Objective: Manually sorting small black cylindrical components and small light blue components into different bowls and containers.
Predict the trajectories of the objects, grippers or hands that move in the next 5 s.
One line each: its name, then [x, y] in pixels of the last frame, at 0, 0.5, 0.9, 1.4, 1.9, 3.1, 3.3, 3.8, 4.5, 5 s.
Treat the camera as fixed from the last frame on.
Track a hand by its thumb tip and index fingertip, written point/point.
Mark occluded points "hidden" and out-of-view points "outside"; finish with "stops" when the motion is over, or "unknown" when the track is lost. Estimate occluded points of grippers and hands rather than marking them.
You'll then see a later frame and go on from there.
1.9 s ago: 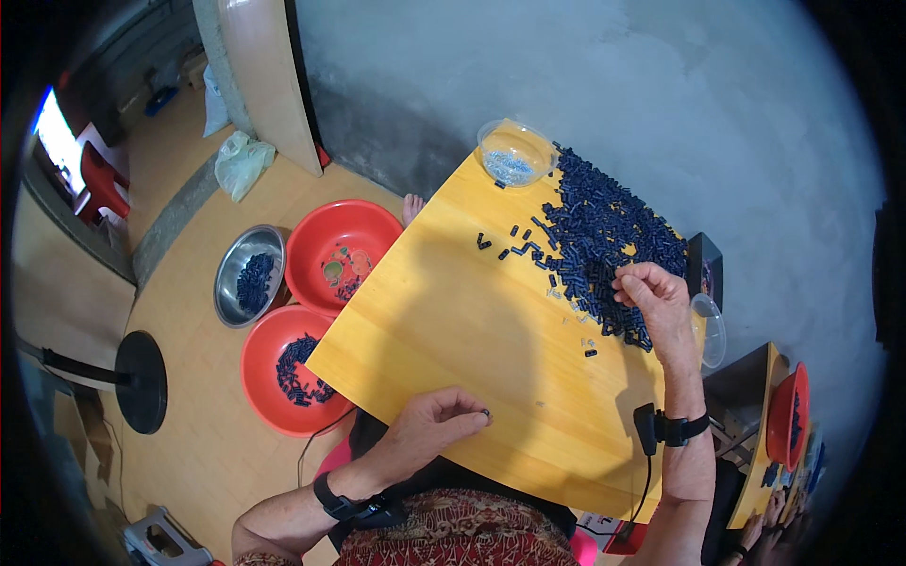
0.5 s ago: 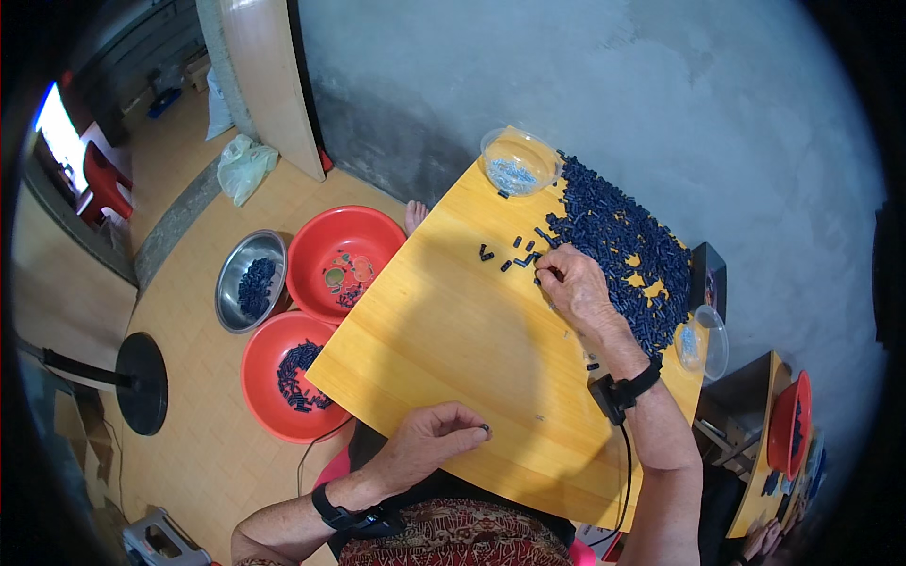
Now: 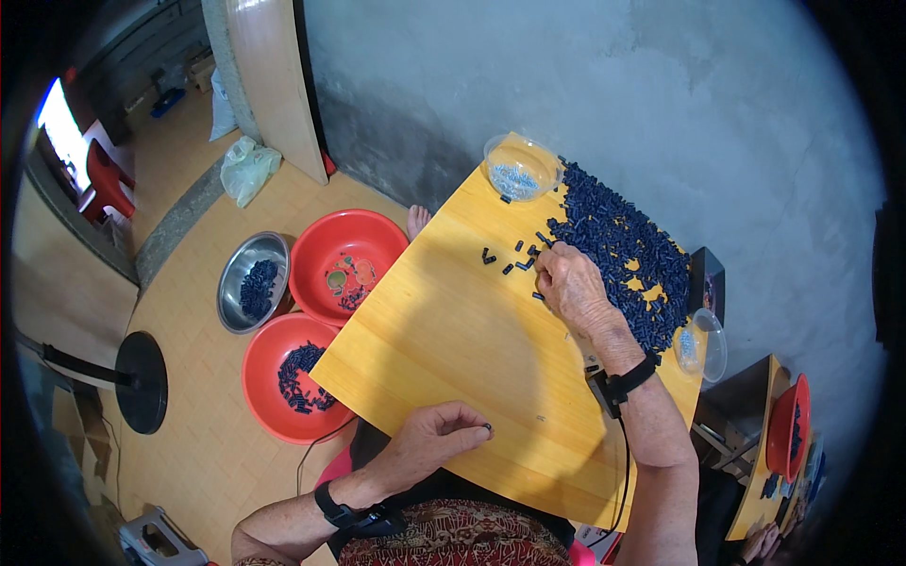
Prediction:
small black cylindrical shell: [487, 426] [487, 427] [467, 378] [482, 406] [518, 423] [556, 448] [554, 446] [549, 462] [554, 447] [546, 444]
thin black cylindrical insert: hidden [540, 260] [505, 368] [520, 397] [534, 427] [567, 448] [565, 449] [554, 462] [561, 442] hidden
left hand: [485, 433]/[489, 431] [484, 432]/[489, 431] [466, 388]/[474, 384] [490, 413]/[490, 401] [520, 437]/[517, 423] [548, 462]/[552, 447] [545, 459]/[550, 446] [543, 467]/[550, 457] [543, 439]/[554, 439] [539, 451]/[543, 449]
right hand: [546, 272]/[545, 268] [554, 269]/[552, 262] [521, 371]/[512, 356] [508, 429]/[492, 417] [531, 437]/[538, 435] [574, 453]/[579, 451] [572, 454]/[577, 450] [554, 469]/[558, 462] [549, 453]/[568, 439] [548, 455]/[557, 446]

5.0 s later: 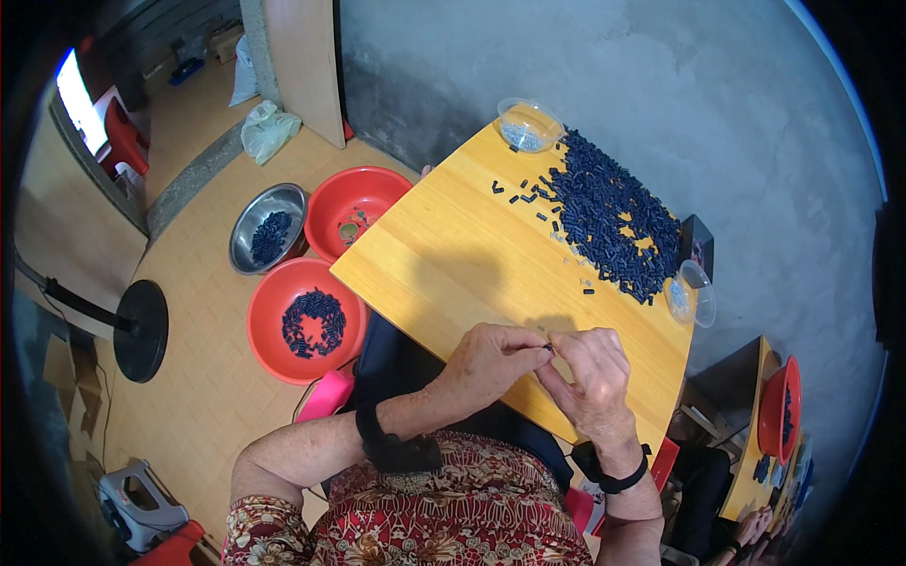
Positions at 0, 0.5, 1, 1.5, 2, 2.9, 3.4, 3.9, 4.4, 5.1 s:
small black cylindrical shell: [587, 290] [587, 290] [587, 290] [587, 290] [587, 290] [587, 290] [587, 290] [587, 290] [579, 298] [563, 312]
left hand: [541, 355]/[545, 358] [544, 359]/[549, 359] [550, 349]/[556, 353] [552, 351]/[555, 356] [537, 359]/[539, 364] [545, 339]/[552, 350] [339, 203]/[345, 200] [291, 273]/[295, 270] [381, 226]/[394, 218] [521, 338]/[528, 330]
right hand: [550, 358]/[559, 338] [556, 357]/[559, 348] [554, 362]/[564, 336] [549, 359]/[565, 334] [543, 364]/[553, 343] [546, 354]/[559, 337] [571, 346]/[572, 331] [623, 331]/[627, 320] [582, 293]/[598, 293] [565, 322]/[571, 318]

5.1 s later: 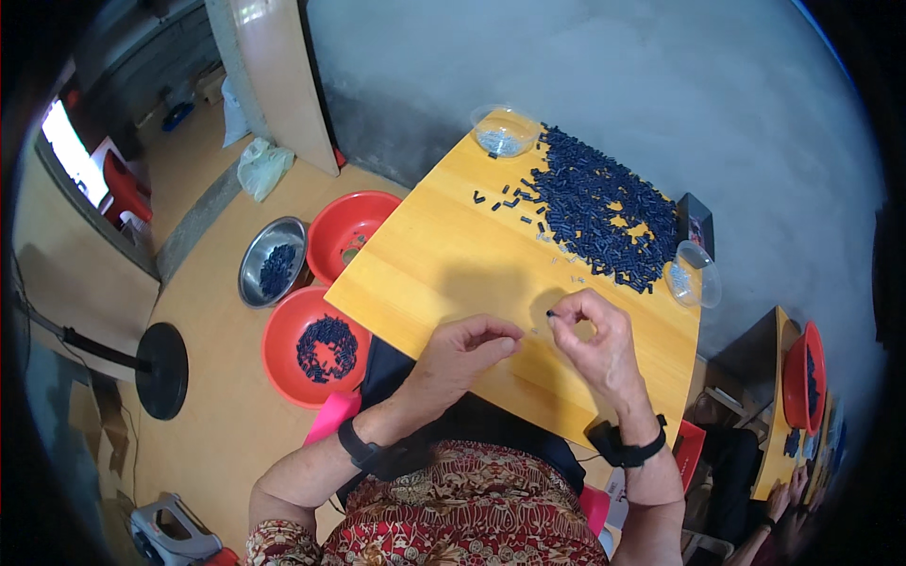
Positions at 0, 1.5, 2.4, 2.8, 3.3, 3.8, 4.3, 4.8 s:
small black cylindrical shell: [551, 313] [512, 336] [503, 332] [473, 297] [492, 317] [479, 307] [468, 298] [467, 300]
left hand: [510, 344]/[519, 335] [509, 344]/[518, 335] [500, 340]/[506, 339] [470, 299]/[479, 302] [483, 314]/[495, 313] [478, 312]/[489, 313] [462, 302]/[467, 305] [464, 304]/[469, 306]
right hand: [556, 322]/[562, 318] [514, 353]/[525, 341] [529, 350]/[534, 328] [611, 272]/[609, 265] [491, 336]/[491, 309] [496, 326]/[500, 307] [571, 207]/[569, 200] [488, 241]/[508, 203]

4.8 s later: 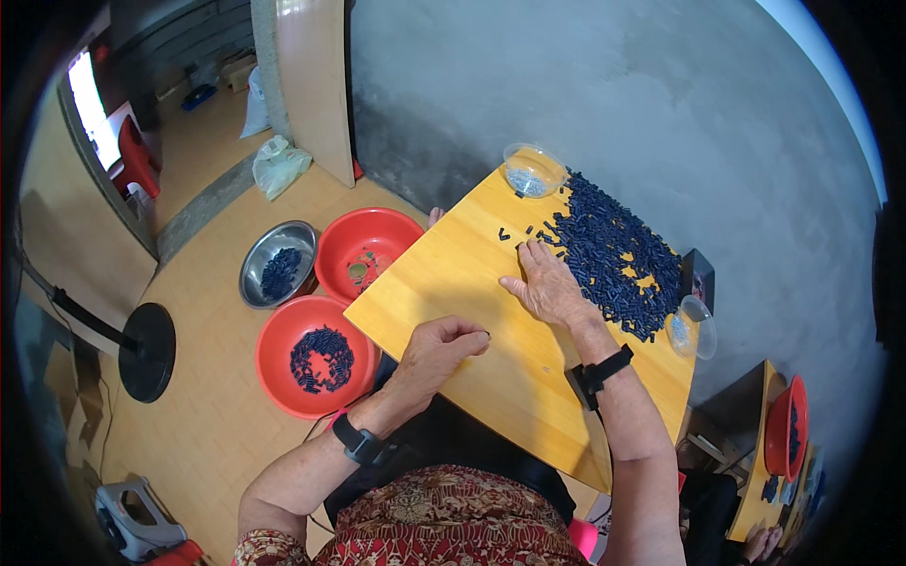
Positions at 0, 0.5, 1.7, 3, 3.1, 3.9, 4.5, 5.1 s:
small black cylindrical shell: [487, 334] [487, 335] [483, 332] [532, 370] [536, 373] [552, 388] [548, 387] [544, 386]
left hand: [484, 337]/[487, 340] [484, 340]/[487, 342] [482, 336]/[484, 340] [524, 371]/[532, 372] [528, 376]/[535, 375] [544, 398]/[548, 389] [538, 398]/[540, 390] [535, 393]/[540, 390]
right hand: [505, 278]/[528, 242] [513, 235]/[519, 232] [588, 348]/[590, 349] [555, 379]/[558, 375] [556, 380]/[559, 374] [561, 393]/[566, 383] [549, 402]/[554, 391] [538, 401]/[556, 384]

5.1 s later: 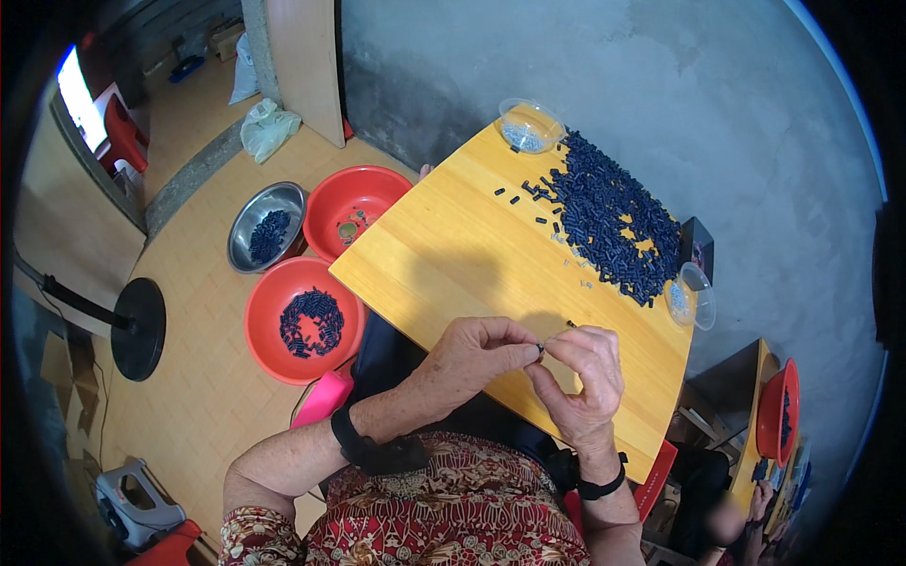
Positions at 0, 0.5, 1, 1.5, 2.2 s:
small black cylindrical shell: [539, 347] [538, 356] [529, 346] [521, 337] [528, 330]
thin black cylindrical insert: [571, 324] [571, 324] [571, 324] [569, 324] [533, 335]
left hand: [531, 354]/[536, 351] [529, 359]/[533, 359] [530, 359]/[534, 360] [518, 342]/[519, 344] [521, 335]/[527, 334]
right hand: [533, 363]/[552, 344] [531, 367]/[546, 356] [530, 363]/[545, 354] [579, 330]/[580, 318] [535, 342]/[543, 338]

